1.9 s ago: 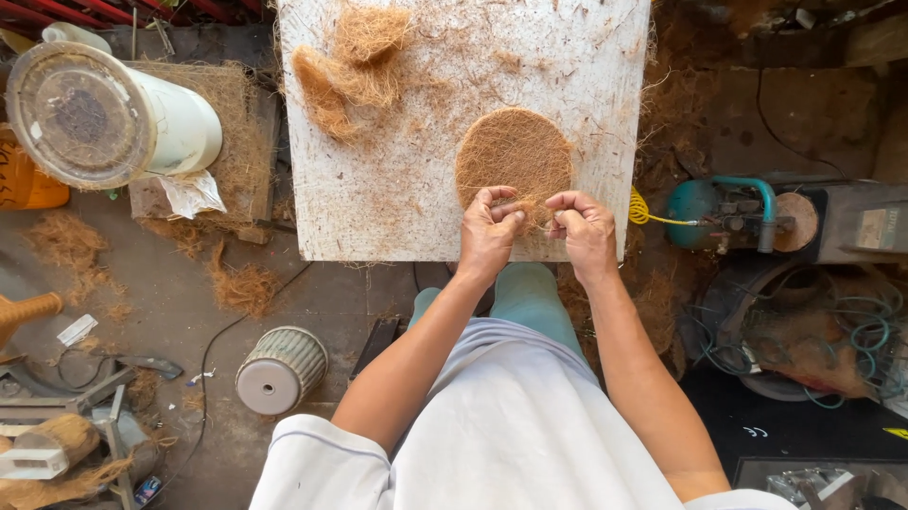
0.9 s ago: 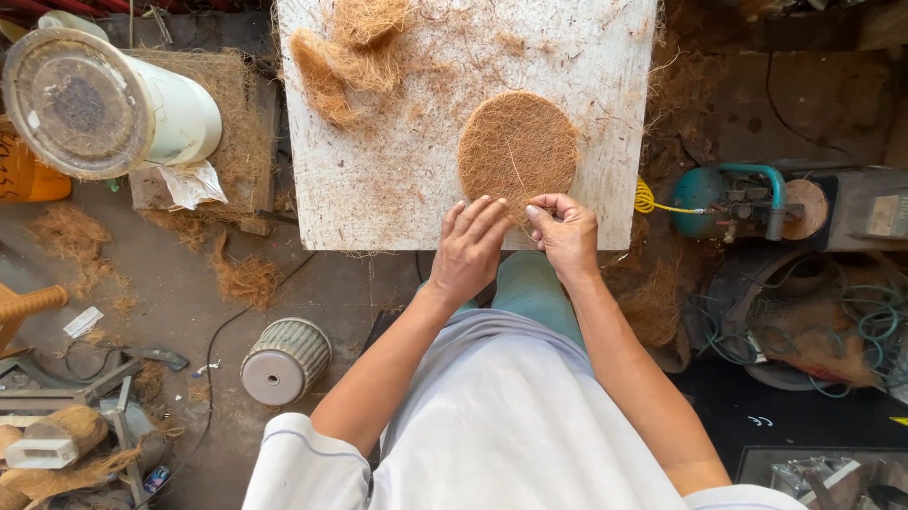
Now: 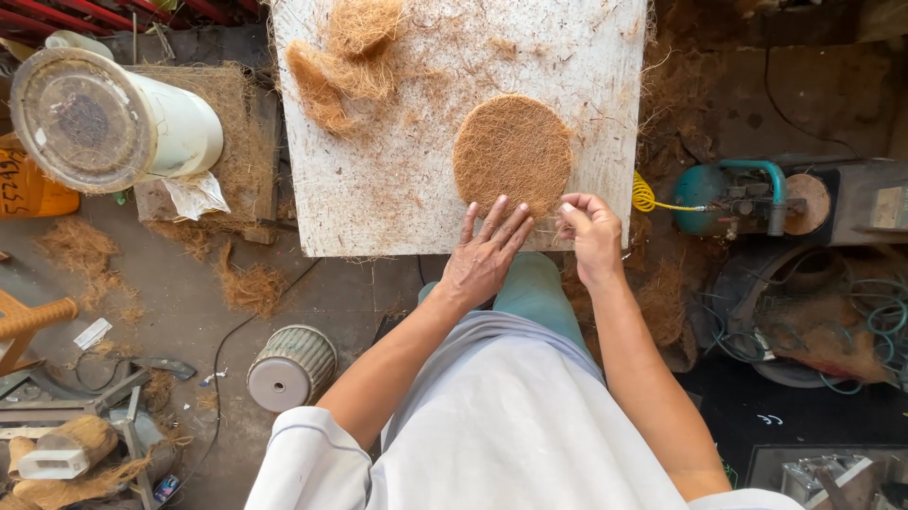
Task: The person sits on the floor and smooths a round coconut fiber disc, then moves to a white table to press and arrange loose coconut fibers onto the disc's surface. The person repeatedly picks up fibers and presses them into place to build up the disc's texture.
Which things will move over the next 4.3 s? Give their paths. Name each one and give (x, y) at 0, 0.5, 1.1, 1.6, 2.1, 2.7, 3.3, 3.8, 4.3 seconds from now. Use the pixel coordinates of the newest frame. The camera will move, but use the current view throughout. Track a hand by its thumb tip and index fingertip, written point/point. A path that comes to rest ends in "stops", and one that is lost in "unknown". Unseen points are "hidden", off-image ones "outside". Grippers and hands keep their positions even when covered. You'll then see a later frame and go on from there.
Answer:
left hand: (507, 253)/(532, 221) (520, 251)/(535, 211) (542, 218)/(546, 209) (530, 217)/(539, 205) (522, 194)/(518, 197) (500, 142)/(512, 140) (556, 194)/(554, 137) (558, 198)/(543, 140) (559, 193)/(543, 137)
right hand: (565, 209)/(564, 199) (567, 210)/(578, 189) (556, 202)/(568, 188) (553, 199)/(568, 189) (549, 198)/(568, 190) (556, 190)/(566, 190) (544, 217)/(558, 210) (557, 221)/(563, 212) (557, 217)/(553, 221)

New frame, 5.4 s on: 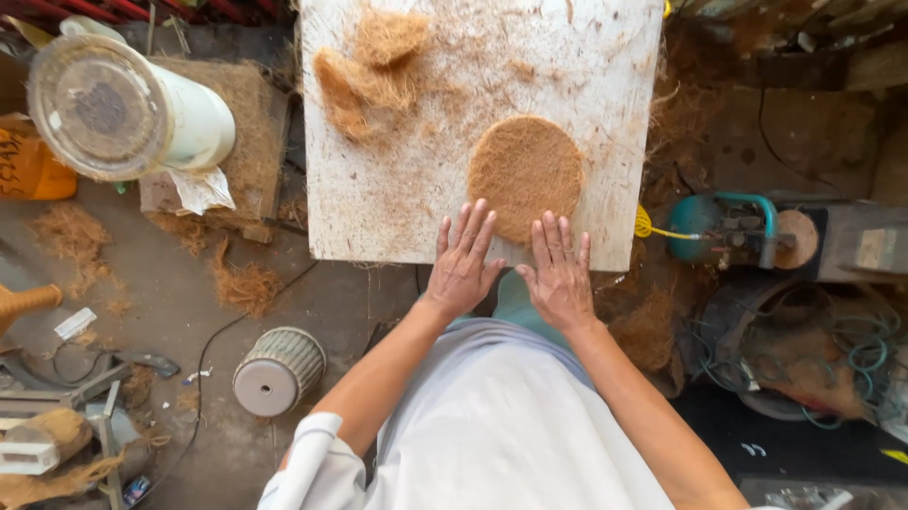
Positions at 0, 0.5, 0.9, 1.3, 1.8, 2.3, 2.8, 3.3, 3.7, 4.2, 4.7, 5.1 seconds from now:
small tuft of coconut fiber: hidden hidden hidden hidden (427, 31) (529, 68) (504, 216) (494, 226) (496, 230) (510, 234) (523, 231) (525, 232)
left hand: (505, 259)/(495, 214) (482, 244)/(468, 206) (417, 165)/(383, 126) (407, 75)/(387, 27) (395, 58)/(409, 50) (471, 77)/(437, 40) (494, 220)/(487, 192) (487, 240)/(487, 222) (492, 262)/(481, 218) (494, 276)/(502, 229) (494, 278)/(514, 235) (508, 278)/(517, 236)
right hand: (515, 269)/(534, 224) (504, 268)/(520, 223) (510, 148)/(509, 130) (422, 54)/(403, 30) (440, 34)/(435, 34) (540, 71)/(543, 59) (511, 215)/(514, 202) (505, 223)/(510, 212) (505, 231)/(508, 222) (516, 237)/(516, 233) (531, 234)/(533, 231) (533, 236)/(537, 235)

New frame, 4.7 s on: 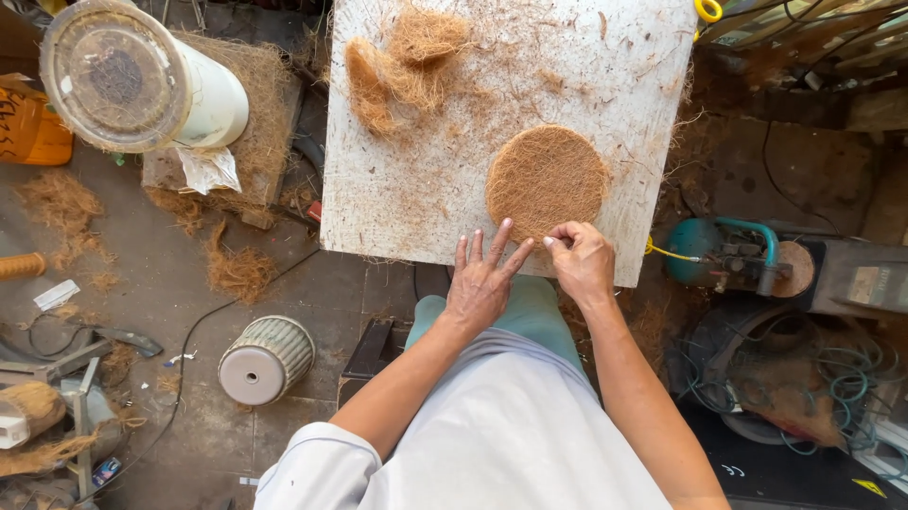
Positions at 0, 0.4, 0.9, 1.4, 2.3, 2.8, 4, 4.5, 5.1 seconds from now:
small tuft of coconut fiber: hidden hidden hidden hidden hidden (450, 21) (532, 157) (516, 207) (533, 158)
left hand: (505, 283)/(532, 241) (520, 284)/(535, 243) (516, 289)/(539, 241) (488, 211)/(468, 172) (428, 40)/(439, 39) (415, 36)/(429, 21) (449, 118)/(436, 77) (510, 209)/(505, 192) (495, 166)/(499, 155)
right hand: (548, 242)/(550, 239) (550, 244)/(553, 244) (555, 244)/(559, 244) (567, 193)/(567, 189) (463, 26)/(449, 26) (469, 31)/(448, 7) (533, 162)/(537, 153) (520, 207)/(517, 201) (553, 157)/(550, 152)

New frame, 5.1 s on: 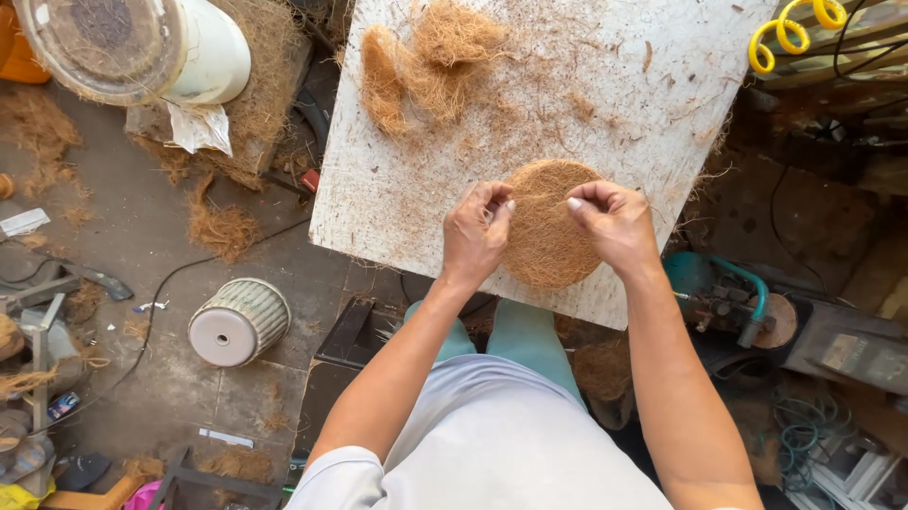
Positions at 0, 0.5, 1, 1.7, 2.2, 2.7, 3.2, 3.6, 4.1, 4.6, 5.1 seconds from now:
small tuft of coconut fiber: (546, 203) (564, 227) (525, 219) (540, 219) (669, 240) (607, 231) (610, 212) hidden hidden hidden hidden
left hand: (505, 205)/(510, 194) (489, 245)/(487, 226) (515, 267)/(512, 227) (524, 271)/(498, 218) (534, 276)/(511, 219) (567, 285)/(571, 233) (587, 296)/(593, 245) (559, 273)/(554, 221) (497, 204)/(470, 166) outside (480, 64)/(472, 34)
right hand: (568, 204)/(566, 199) (570, 227)/(569, 221) (526, 215)/(525, 210) (544, 214)/(541, 208) (675, 233)/(676, 230) (603, 232)/(605, 228) (602, 212)/(614, 208) (611, 223)/(637, 189) (767, 224)/(758, 206) outside (633, 64)/(622, 51)

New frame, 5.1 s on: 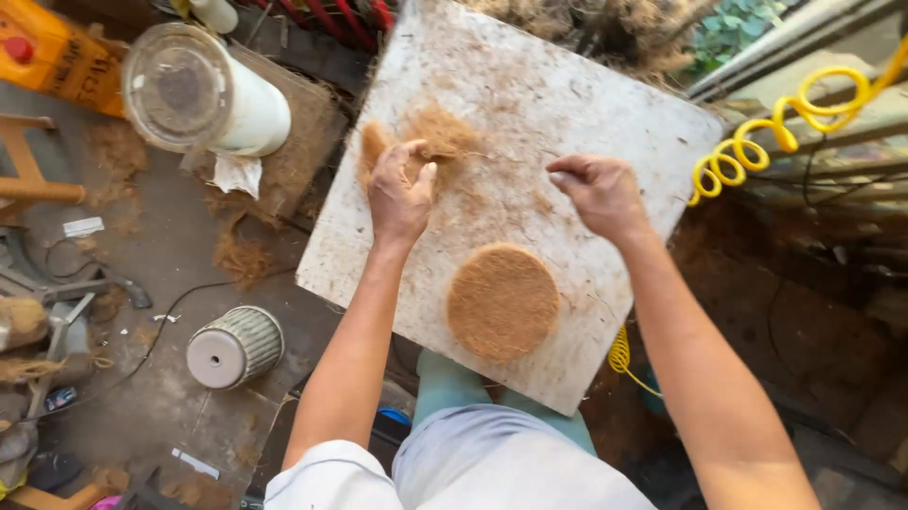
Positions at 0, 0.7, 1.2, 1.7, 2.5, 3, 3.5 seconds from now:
small tuft of coconut fiber: hidden (465, 129) (544, 151) (554, 282) stops
left hand: (432, 166)/(426, 145) (447, 145)/(458, 132) (441, 149)/(454, 130) (521, 290)/(534, 266) (544, 324)/(547, 282) (541, 318)/(538, 276) (536, 318)/(535, 278)
right hand: (554, 182)/(547, 171) (469, 133)/(466, 133) (554, 157)/(552, 154) (557, 284)/(561, 283) (555, 284)/(557, 282) (555, 284)/(559, 270) (545, 288)/(558, 265)

